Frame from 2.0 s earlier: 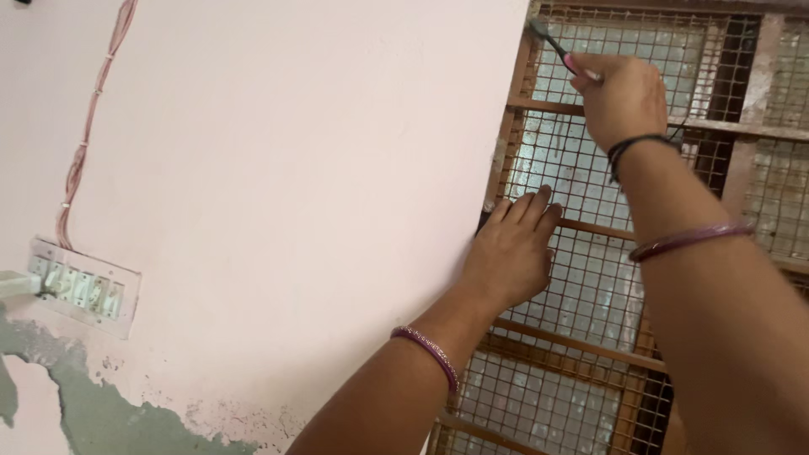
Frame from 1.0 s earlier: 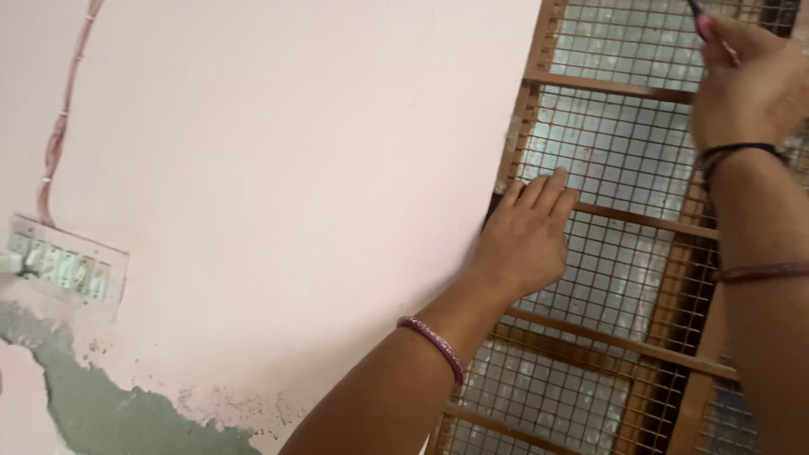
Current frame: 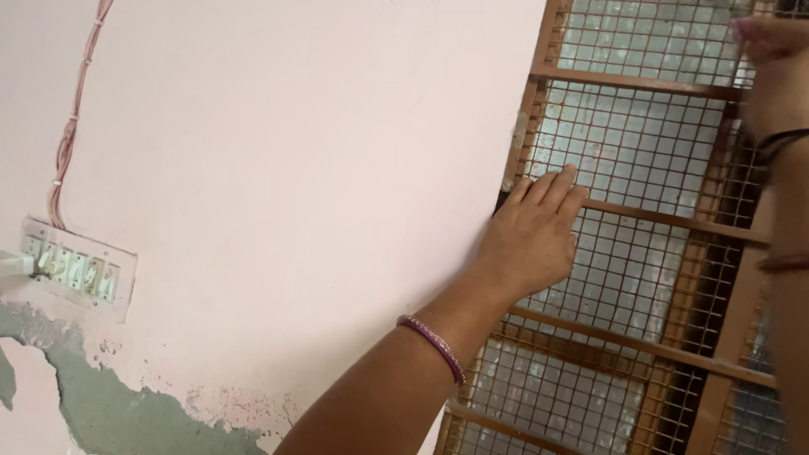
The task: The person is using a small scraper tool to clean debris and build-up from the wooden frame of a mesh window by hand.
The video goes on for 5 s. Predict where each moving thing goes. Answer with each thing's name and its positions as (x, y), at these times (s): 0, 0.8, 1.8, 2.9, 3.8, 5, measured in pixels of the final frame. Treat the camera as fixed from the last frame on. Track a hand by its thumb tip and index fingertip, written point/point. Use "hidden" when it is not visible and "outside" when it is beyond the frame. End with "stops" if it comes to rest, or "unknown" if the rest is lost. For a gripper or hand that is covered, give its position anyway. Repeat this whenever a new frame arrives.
pink and black toothbrush: (740, 25) (636, 31) (724, 5) outside outside outside
right hand: (764, 32)/(742, 18) (664, 47)/(645, 44) (724, 17)/(711, 14) (732, 22)/(736, 5) outside outside

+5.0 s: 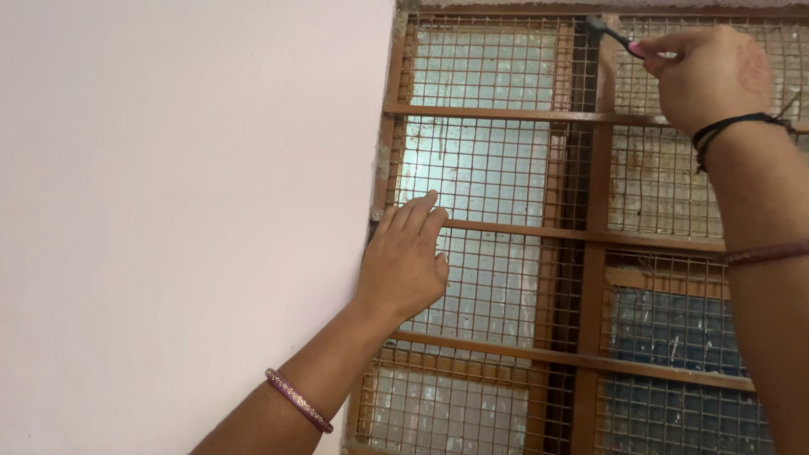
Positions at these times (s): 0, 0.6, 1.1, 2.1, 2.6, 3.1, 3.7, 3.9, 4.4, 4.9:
pink and black toothbrush: (633, 48) (627, 48) (612, 45) (622, 41) (586, 58) (553, 73) (617, 66) (608, 65) (622, 48) (656, 83)
right hand: (648, 54)/(642, 47) (650, 56)/(643, 51) (640, 48)/(626, 47) (654, 33)/(646, 47) (670, 42)/(655, 63) (582, 84)/(564, 76) (637, 84)/(627, 72) (630, 87)/(620, 76) (656, 51)/(639, 54) (668, 101)/(660, 86)

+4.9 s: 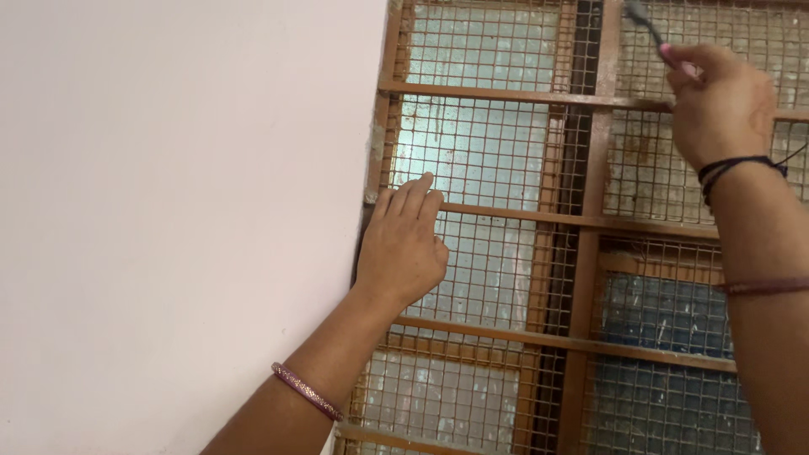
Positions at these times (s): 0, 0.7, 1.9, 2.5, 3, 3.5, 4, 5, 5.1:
pink and black toothbrush: (664, 49) (597, 103) (551, 104) (543, 114) (578, 127) (548, 122) (538, 126) (548, 118) (520, 117)
left hand: (434, 241)/(435, 194) (436, 243)/(436, 196) (434, 248)/(432, 203) (437, 252)/(434, 203) (436, 259)/(431, 209) (469, 197)/(445, 161) (548, 140)/(541, 164) (546, 120)/(551, 111) (513, 121)/(520, 113)
right hand: (675, 70)/(668, 53) (620, 131)/(612, 119) (555, 123)/(553, 102) (552, 140)/(550, 118) (583, 148)/(584, 127) (550, 150)/(562, 136) (549, 170)/(557, 139) (582, 205)/(580, 184) (581, 204)/(581, 183)

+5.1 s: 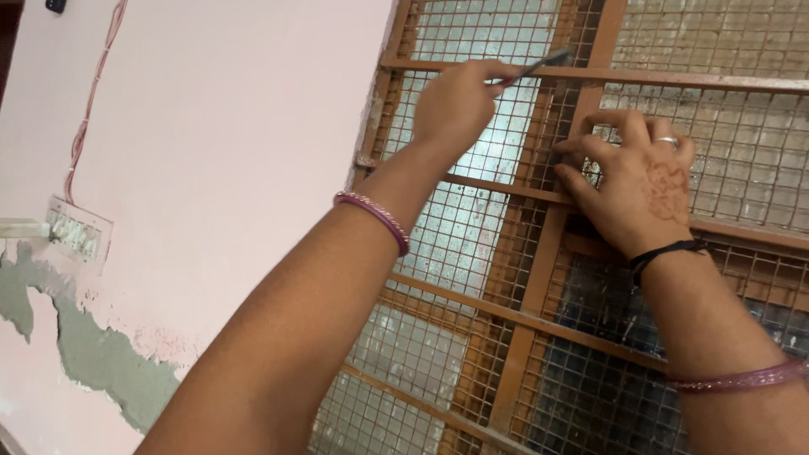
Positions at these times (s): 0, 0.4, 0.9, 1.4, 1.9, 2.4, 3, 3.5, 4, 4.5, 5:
pink and black toothbrush: (509, 82) (534, 87) (532, 79) (532, 52) (525, 24) (502, 11) outside outside outside outside outside
left hand: (499, 85)/(513, 79) (507, 101)/(530, 79) (509, 105)/(532, 72) (515, 71)/(526, 58) (534, 59)/(530, 33) (501, 40)/(498, 16) outside outside outside outside outside
right hand: (560, 172)/(566, 152) (559, 179)/(588, 107) (566, 162)/(597, 107) (565, 155)/(608, 92) (567, 155)/(606, 90) (567, 157)/(609, 90) (570, 154)/(609, 89) (568, 154)/(601, 95) (585, 134)/(601, 114) stops

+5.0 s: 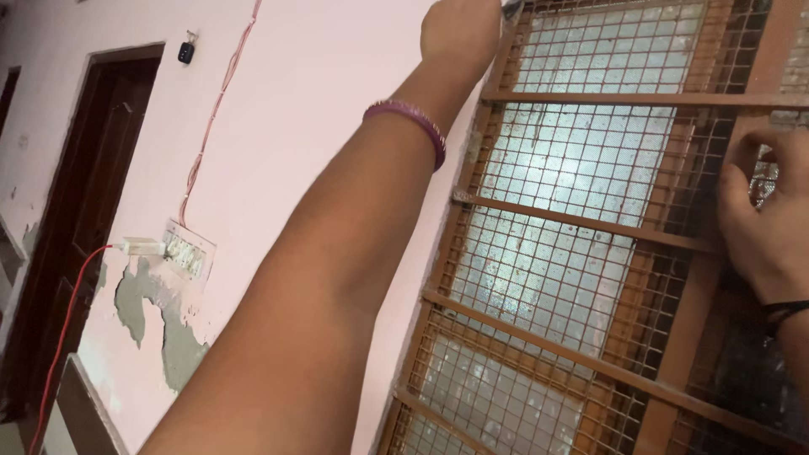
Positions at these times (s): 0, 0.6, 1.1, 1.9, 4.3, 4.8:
pink and black toothbrush: (507, 9) hidden hidden (481, 69) hidden (539, 106)
left hand: (489, 23)/(482, 20) (485, 43)/(480, 41) (497, 70)/(491, 68) (463, 49)/(453, 59) unknown
right hand: (731, 171)/(755, 154) (728, 187)/(750, 175) (725, 211)/(752, 194) (721, 221)/(773, 204) unknown

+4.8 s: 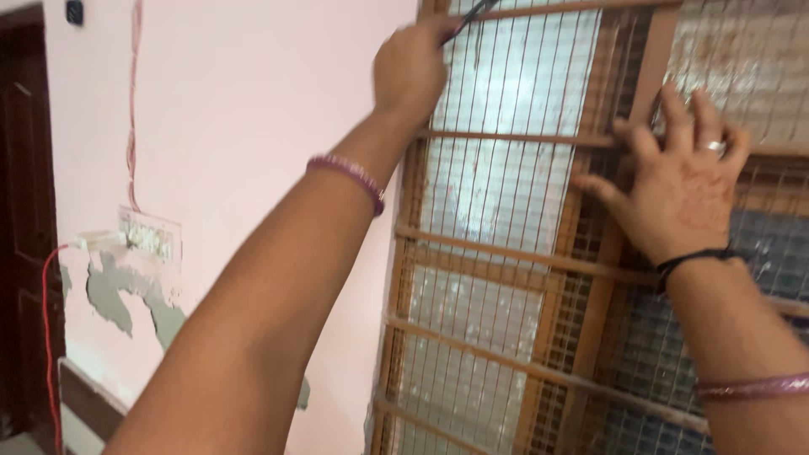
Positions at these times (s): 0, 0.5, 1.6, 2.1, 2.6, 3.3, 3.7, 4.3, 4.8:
pink and black toothbrush: (455, 29) (552, 38) (539, 101) (495, 148) (514, 196) (567, 202) (462, 194) (546, 206) (531, 195)
left hand: (436, 45)/(455, 22) (512, 71)/(539, 33) (515, 145)/(533, 101) (467, 192)/(500, 151) (497, 235)/(518, 201) (530, 245)/(560, 199) (459, 230)/(469, 192) (519, 250)/(530, 210) (507, 229)/(520, 202)
right hand: (575, 187)/(623, 134) (576, 187)/(614, 130) (579, 190)/(616, 126) (572, 202)/(622, 116) (573, 200)/(622, 131) (632, 171)/(627, 141) (636, 176)/(632, 143) (640, 173)/(629, 138) (648, 174)/(630, 144)

